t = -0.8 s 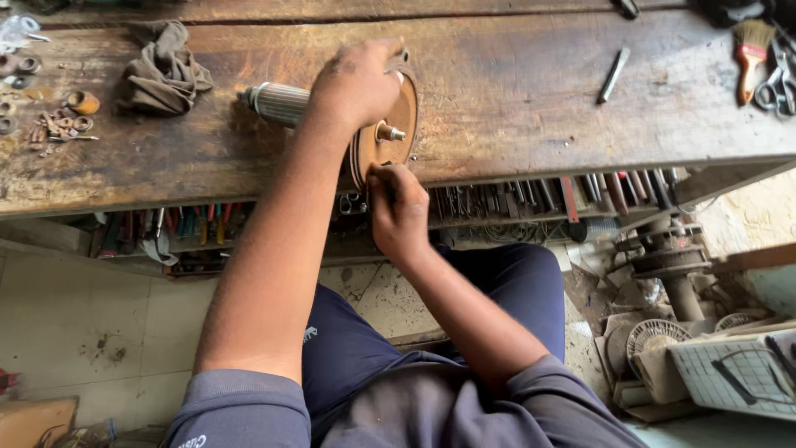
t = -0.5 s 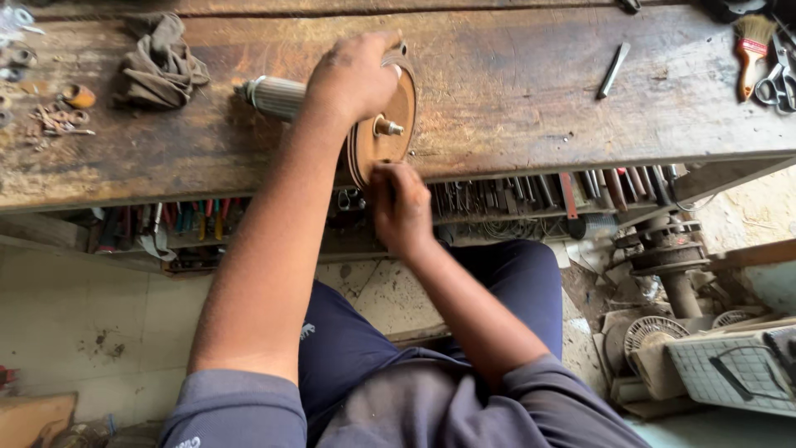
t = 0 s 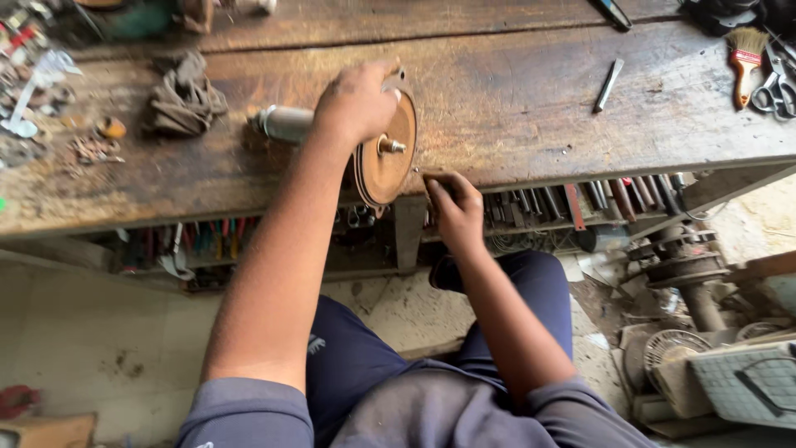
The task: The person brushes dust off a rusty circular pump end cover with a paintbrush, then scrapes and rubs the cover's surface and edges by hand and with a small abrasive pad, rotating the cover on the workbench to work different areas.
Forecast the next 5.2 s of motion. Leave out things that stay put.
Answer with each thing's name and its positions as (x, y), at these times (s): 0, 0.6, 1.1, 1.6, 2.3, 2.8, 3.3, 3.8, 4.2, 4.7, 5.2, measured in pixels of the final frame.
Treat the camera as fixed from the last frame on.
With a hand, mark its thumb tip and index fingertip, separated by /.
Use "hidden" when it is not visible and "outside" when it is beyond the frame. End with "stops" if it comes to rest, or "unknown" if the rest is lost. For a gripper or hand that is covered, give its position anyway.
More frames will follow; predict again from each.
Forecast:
small green abrasive pad: (435, 179) (387, 178) (387, 181) (391, 177) (390, 168) (387, 174) (375, 169) (370, 181) (392, 182) (379, 183) (372, 185)
right hand: (424, 175)/(419, 168) (382, 204)/(380, 172) (372, 203)/(381, 159) (385, 186)/(390, 159) (383, 187)/(377, 172) (382, 179)/(380, 160) (379, 180)/(377, 162) (377, 188)/(375, 169) (383, 195)/(378, 174) (383, 191)/(379, 169) (383, 199)/(380, 178)

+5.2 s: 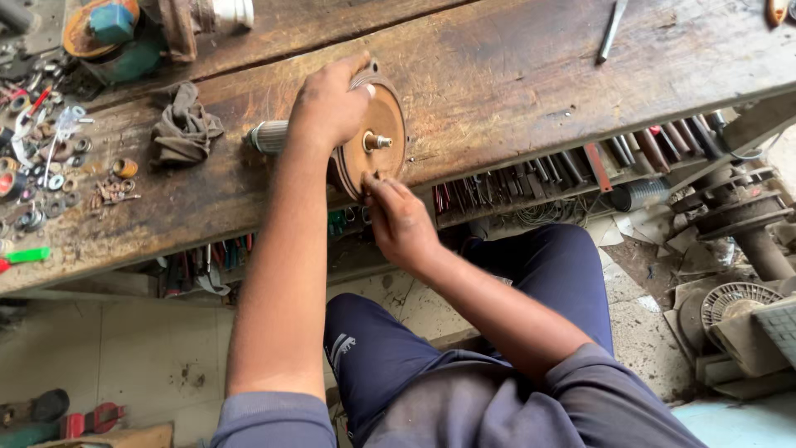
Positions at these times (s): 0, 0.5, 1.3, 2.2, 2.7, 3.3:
rusty round pump end cover with rotor shaft: (366, 141) (364, 141) (362, 143) (361, 140) (360, 139) (349, 143)
small green abrasive pad: (372, 182) (375, 186) (379, 168) (374, 177) (412, 168) (429, 199)
left hand: (366, 90)/(361, 55) (365, 89)/(362, 52) (365, 89)/(360, 52) (360, 90)/(354, 57) (360, 175)/(325, 166) (326, 158)/(310, 159)
right hand: (386, 194)/(379, 173) (394, 202)/(378, 178) (382, 180)/(374, 156) (382, 189)/(369, 172) (413, 182)/(406, 163) (430, 208)/(420, 192)

